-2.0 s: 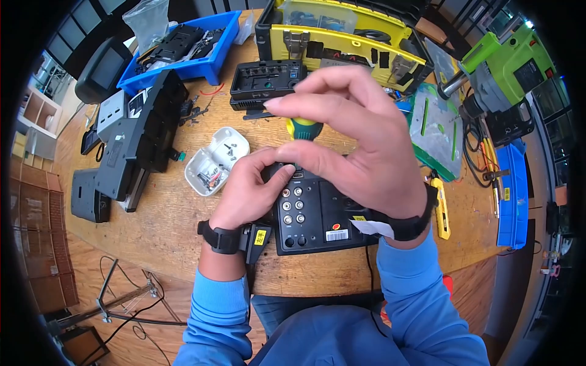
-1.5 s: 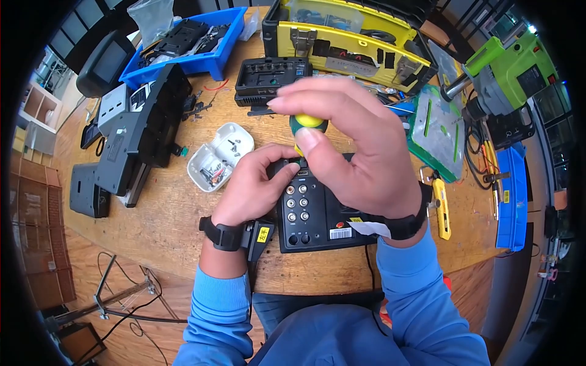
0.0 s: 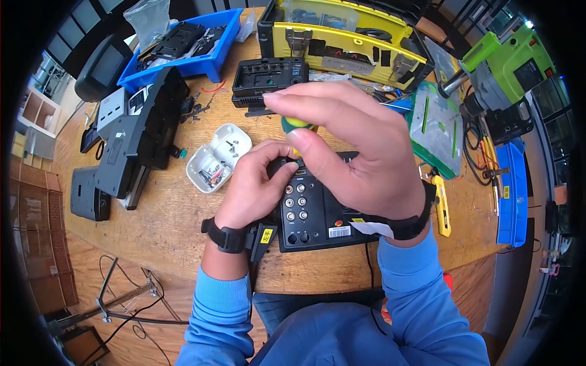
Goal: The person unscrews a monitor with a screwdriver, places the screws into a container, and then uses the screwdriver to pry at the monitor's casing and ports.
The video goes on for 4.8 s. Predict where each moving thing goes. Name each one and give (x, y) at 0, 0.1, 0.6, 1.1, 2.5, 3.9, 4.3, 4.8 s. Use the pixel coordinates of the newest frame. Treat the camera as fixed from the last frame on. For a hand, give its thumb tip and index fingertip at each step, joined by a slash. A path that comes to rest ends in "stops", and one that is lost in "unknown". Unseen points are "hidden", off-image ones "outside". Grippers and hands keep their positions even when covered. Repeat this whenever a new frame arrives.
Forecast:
right hand: (301, 136)/(275, 103) (302, 136)/(272, 105) (305, 134)/(274, 103) (312, 134)/(276, 109) (295, 148)/(272, 122) (301, 136)/(278, 114) (301, 122)/(286, 95) (301, 138)/(280, 111)

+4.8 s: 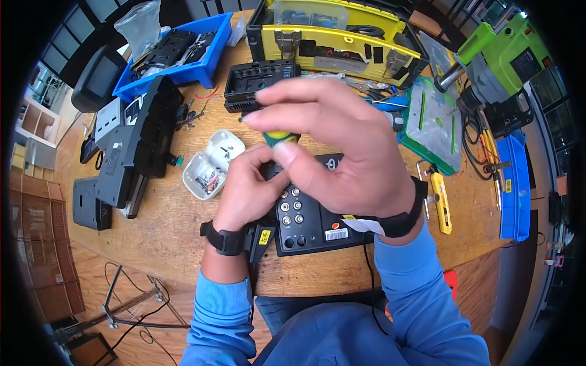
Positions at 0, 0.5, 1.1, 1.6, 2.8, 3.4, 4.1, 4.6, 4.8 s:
thick yellow-and-green screwdriver: (280, 139) (286, 141) (369, 104) (395, 106) (305, 117) (298, 120) (292, 138) (296, 135) (293, 132)
right hand: (286, 145)/(261, 119) (291, 142)/(256, 120) (395, 73)/(389, 33) (409, 74)/(407, 30) (298, 116)/(299, 75) (300, 126)/(290, 86) (295, 154)/(277, 116) (303, 138)/(278, 115) (301, 144)/(275, 113)

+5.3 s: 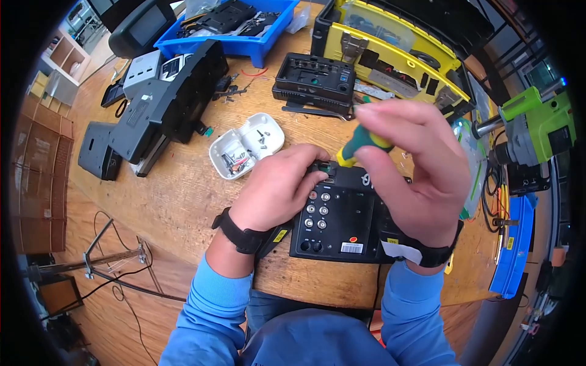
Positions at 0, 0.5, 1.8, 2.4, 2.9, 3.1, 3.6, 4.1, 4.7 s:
left hand: (322, 177)/(323, 160) (319, 177)/(314, 161) (329, 180)/(328, 169) stops
right hand: (359, 161)/(359, 120) (378, 161)/(360, 122) (362, 156)/(354, 113) (363, 157)/(352, 112) (362, 159)/(348, 127) (360, 157)/(357, 121) (366, 152)/(351, 111) (366, 151)/(355, 111) (363, 150)/(363, 106)

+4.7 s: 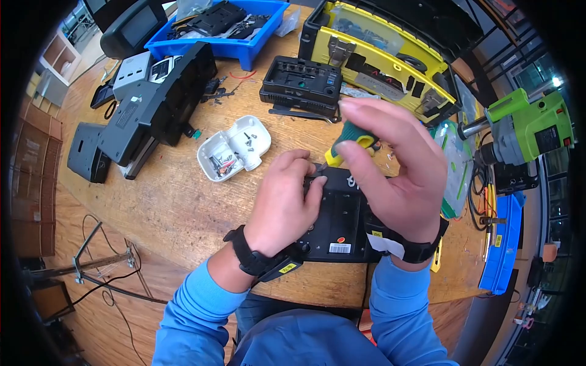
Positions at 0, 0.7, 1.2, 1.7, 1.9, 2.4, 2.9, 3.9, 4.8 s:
thick yellow-and-green screwdriver: (344, 146) (373, 143) (402, 143) (424, 145) (426, 144) (464, 154) (462, 208) (398, 236) (395, 236)
left hand: (317, 182)/(311, 172) (313, 176)/(317, 172) (316, 178)/(318, 173) (322, 186)/(328, 180) (323, 187)/(328, 181) (318, 183)/(327, 178) (318, 176)/(330, 171) stops
right hand: (348, 152)/(348, 109) (399, 137)/(416, 95) (442, 136)/(464, 100) (467, 140)/(489, 109) (469, 139)/(492, 108) (509, 159)/(533, 137) (472, 222)/(489, 216) (390, 266)/(399, 257) (410, 274)/(417, 254)

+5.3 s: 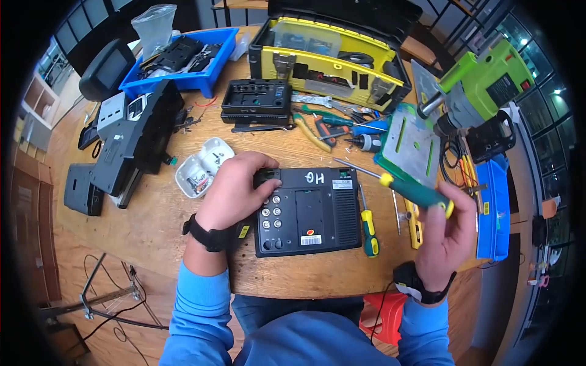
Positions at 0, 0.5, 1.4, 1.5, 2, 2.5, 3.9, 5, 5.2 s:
slim green screwdriver with yellow cap: (403, 187) (294, 152) (288, 156) (287, 156) (281, 157) (253, 151) (238, 154) (243, 156) (241, 158)
right hand: (429, 210)/(437, 186) (330, 154)/(335, 127) unknown

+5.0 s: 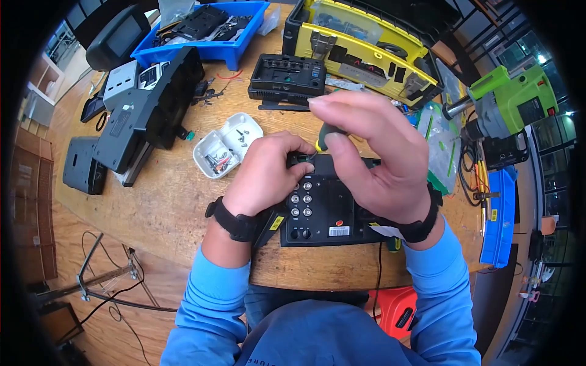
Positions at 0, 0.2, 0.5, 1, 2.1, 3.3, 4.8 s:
slim green screwdriver with yellow cap: (325, 139) (324, 141) (326, 139) (331, 136) (326, 142) (317, 149) (314, 131)
right hand: (329, 144)/(315, 113) (326, 145)/(314, 111) (328, 141)/(314, 108) (330, 139)/(316, 96) (323, 152)/(309, 103) (317, 158)/(295, 133) (311, 145)/(314, 118)

